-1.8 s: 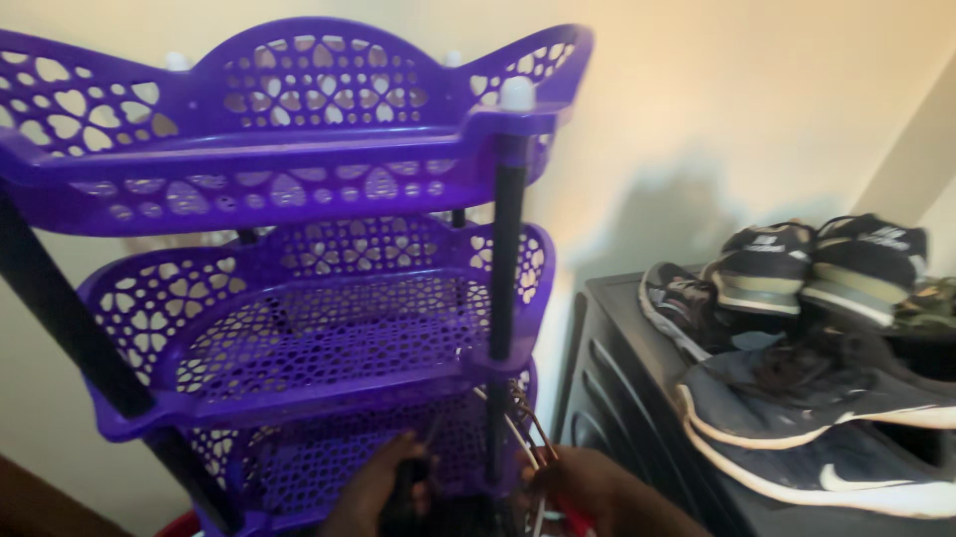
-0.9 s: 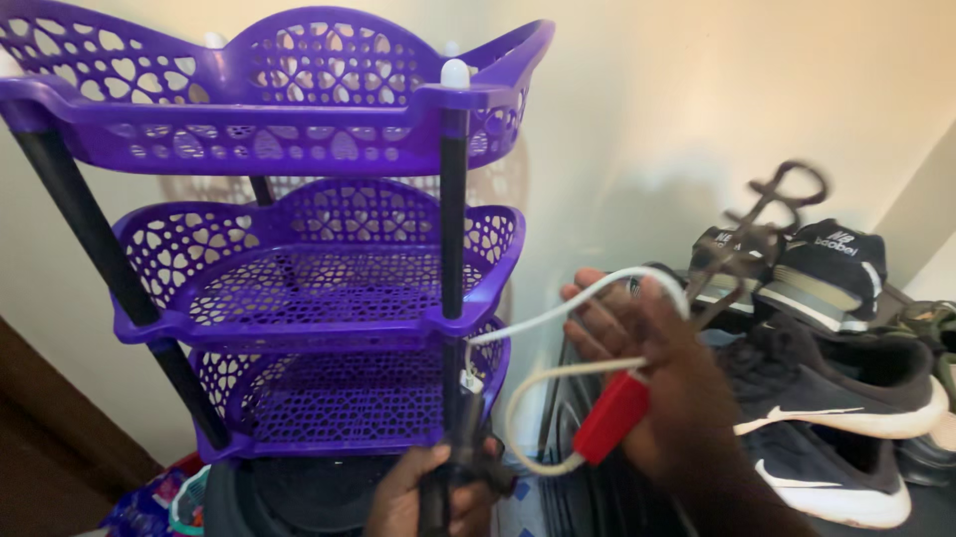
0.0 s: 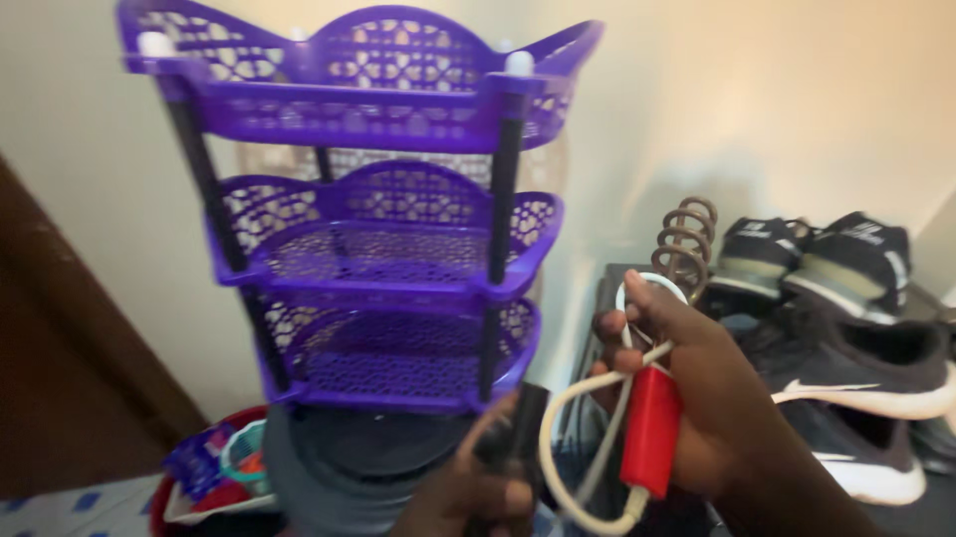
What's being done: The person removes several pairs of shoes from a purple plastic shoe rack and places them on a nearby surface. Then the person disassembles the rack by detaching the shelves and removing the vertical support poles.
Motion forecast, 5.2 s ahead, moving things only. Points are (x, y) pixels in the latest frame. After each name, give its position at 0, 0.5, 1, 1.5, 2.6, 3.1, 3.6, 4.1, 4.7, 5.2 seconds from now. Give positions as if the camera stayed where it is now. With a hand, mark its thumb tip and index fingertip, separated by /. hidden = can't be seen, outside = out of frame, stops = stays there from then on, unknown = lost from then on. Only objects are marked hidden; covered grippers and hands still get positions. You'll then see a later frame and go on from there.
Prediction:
immersion heater with red handle and white cord: (651, 391) (679, 414) outside outside outside outside outside outside outside hidden
black plastic tap fitting: (515, 440) (544, 492) outside outside hidden hidden outside outside outside hidden
left hand: (514, 503)/(527, 407) outside outside outside outside/(955, 327) outside outside outside (910, 451)/(893, 479) (648, 470)/(651, 481)
right hand: (638, 277)/(634, 302) (702, 253)/(672, 285) outside outside outside outside outside outside outside (858, 378)/(875, 356)

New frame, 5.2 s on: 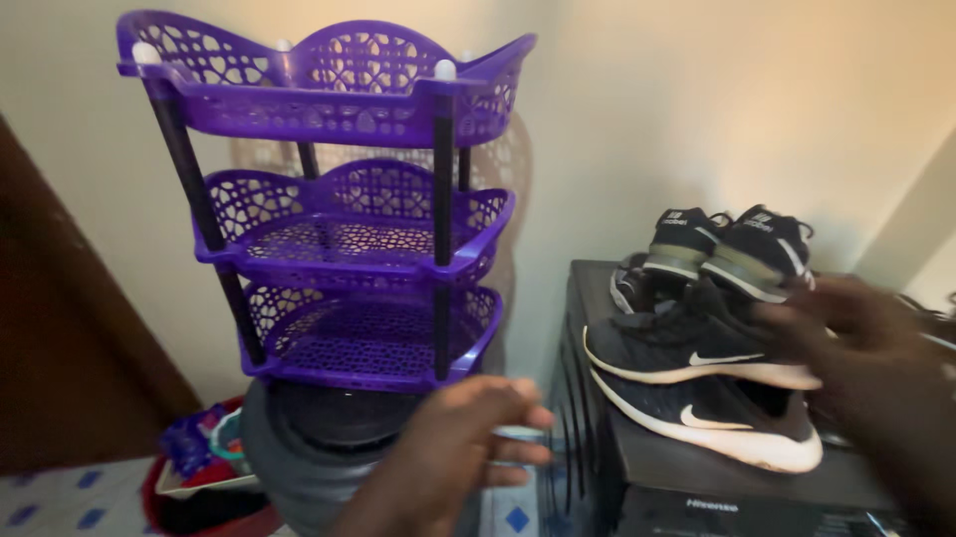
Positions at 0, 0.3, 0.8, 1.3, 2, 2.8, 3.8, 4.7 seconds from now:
small metal pin with shiny head: hidden hidden hidden hidden hidden hidden (264, 168) (592, 318)
left hand: (519, 388)/(533, 403) (394, 350)/(414, 364) (396, 210)/(406, 218) (450, 232)/(454, 236) (474, 261)/(477, 253) (490, 274)/(495, 270) (297, 199)/(305, 196) (607, 337)/(617, 324)
right hand: (722, 321)/(750, 308) (501, 371)/(494, 339) (524, 270)/(496, 293) (495, 256)/(457, 260) (478, 243)/(456, 240) (483, 237)/(456, 240) (472, 296)/(465, 303) (640, 359)/(627, 359)

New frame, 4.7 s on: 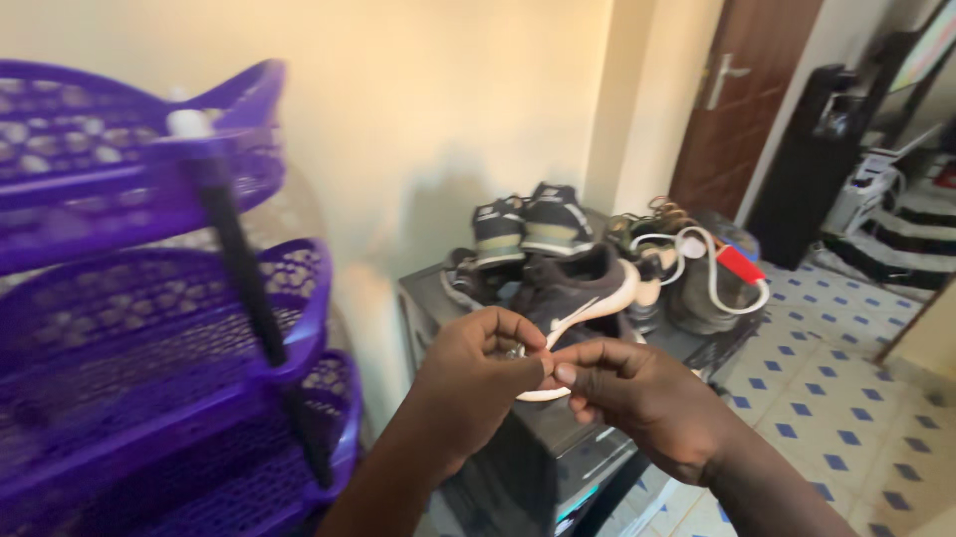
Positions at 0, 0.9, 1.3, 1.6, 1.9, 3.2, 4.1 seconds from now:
small metal pin with shiny head: (526, 354) (610, 236) (607, 251) (651, 255) (655, 312) (635, 329) hidden
left hand: (544, 364)/(541, 347) (620, 234)/(622, 221) (617, 253)/(616, 249) (661, 256)/(654, 241) (654, 311)/(654, 306) (622, 341)/(630, 316) (300, 415)/(305, 417)
right hand: (570, 368)/(550, 371) (653, 291)/(629, 287) (675, 298)/(656, 303) (674, 305)/(657, 310) (662, 328)/(646, 332) (668, 332)/(651, 337) (394, 353)/(383, 359)

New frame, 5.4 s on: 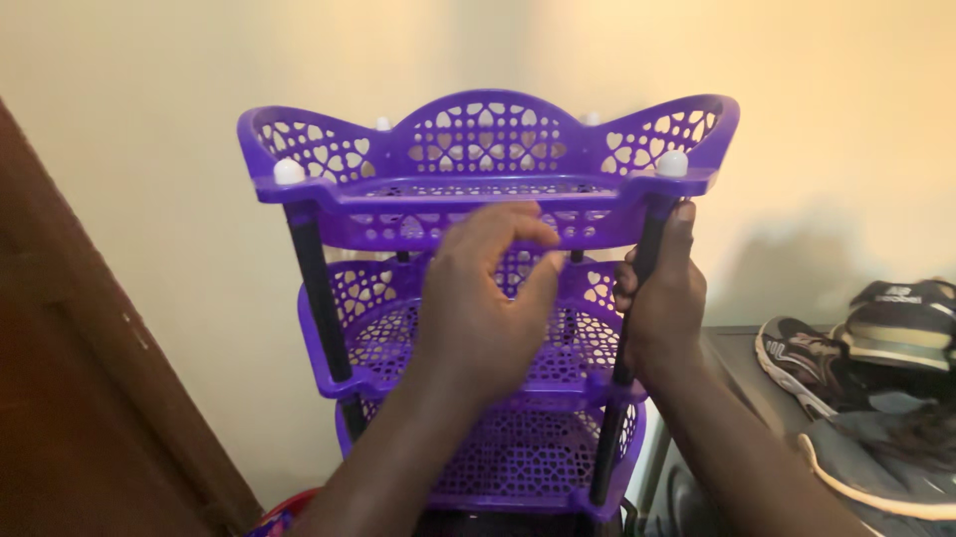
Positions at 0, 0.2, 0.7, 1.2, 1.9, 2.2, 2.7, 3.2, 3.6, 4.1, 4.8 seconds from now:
purple three-tier plastic rack: (481, 321) (467, 306) (461, 316) (462, 319) (490, 319) (473, 322) (461, 314) (472, 322) (496, 333) (518, 342) (599, 387)
left hand: (552, 261)/(544, 242) (592, 251)/(581, 212) (823, 318)/(714, 241) (809, 406)/(740, 316) (896, 500)/(760, 355) (829, 488)/(770, 347) (879, 398)/(773, 301) (839, 398)/(774, 303) (579, 431)/(576, 398) (335, 467)/(310, 436) (339, 453)/(347, 404)
right hand: (693, 212)/(635, 258) (708, 230)/(636, 265) (683, 352)/(647, 335) (719, 397)/(662, 380) (649, 476)/(647, 420) (694, 478)/(702, 397) (710, 457)/(693, 403) (662, 406)/(654, 369) (643, 348)/(641, 381) (662, 319)/(668, 342) outside

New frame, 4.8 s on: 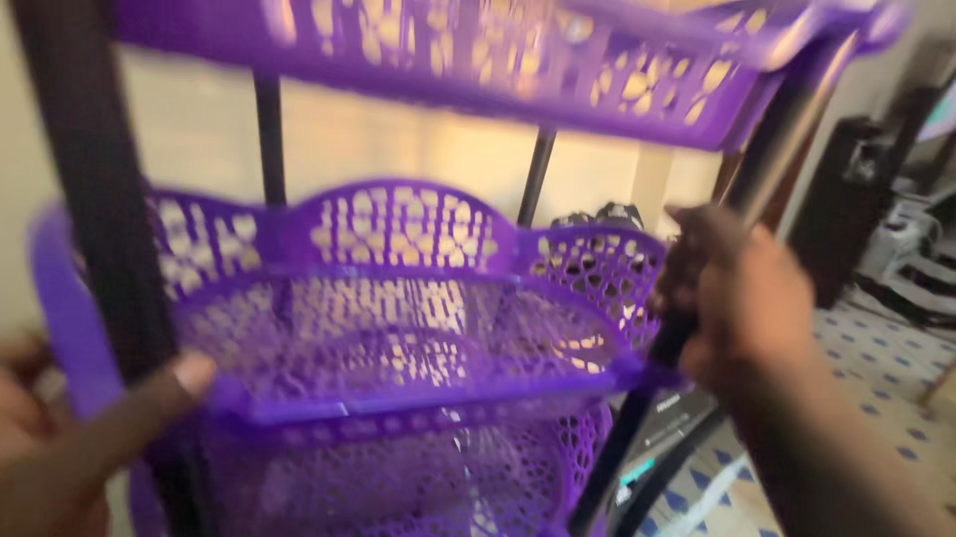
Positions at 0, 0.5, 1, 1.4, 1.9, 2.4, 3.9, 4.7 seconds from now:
purple three-tier plastic rack: (411, 321) (350, 304) (318, 277) (329, 276) (357, 270) (390, 261) (408, 240) (429, 213)
left hand: (191, 385)/(171, 356) (225, 412)/(215, 391) (210, 363)/(195, 354) (225, 360)/(193, 353) (234, 368)/(66, 378) (543, 154)/(521, 126) (551, 114)/(524, 88) (265, 67)/(247, 57)
right hand: (679, 218)/(698, 239) (531, 211)/(540, 233) (470, 205)/(478, 222) (466, 211)/(472, 227) (467, 227)/(472, 227) (519, 168)/(487, 189) (545, 141)/(509, 178) (575, 125)/(549, 148)

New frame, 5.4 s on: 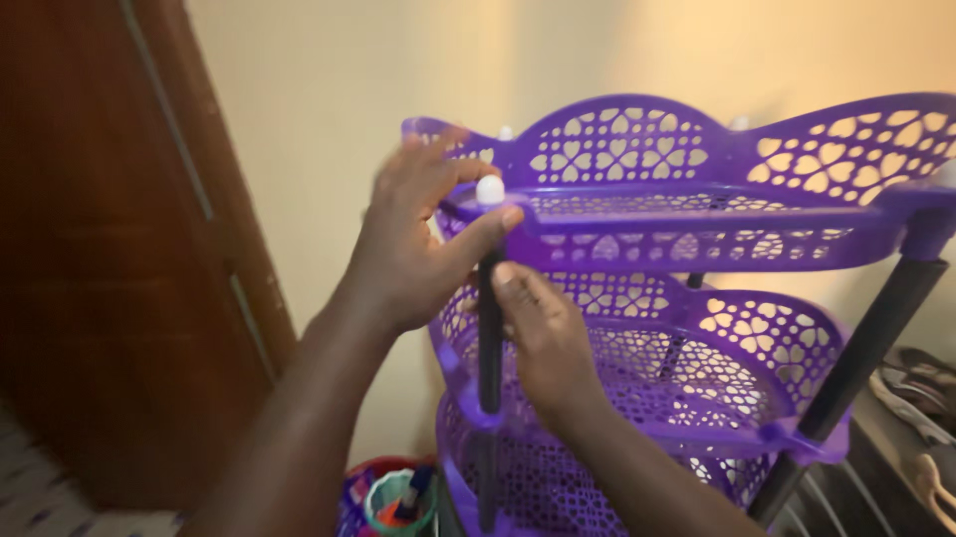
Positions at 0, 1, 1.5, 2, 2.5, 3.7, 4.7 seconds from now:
purple three-tier plastic rack: (650, 343) (591, 350) (604, 362) (593, 344) (615, 334) (684, 366) (670, 361)
left hand: (515, 228)/(489, 172) (525, 250)/(510, 197) (527, 236)/(509, 190) (497, 208)/(462, 137) (521, 341)/(506, 349) (788, 155)/(768, 158) outside
right hand: (510, 271)/(474, 280) (498, 258)/(473, 278) (501, 253)/(470, 277) (507, 268)/(506, 294) outside/(840, 309) outside outside/(930, 260)

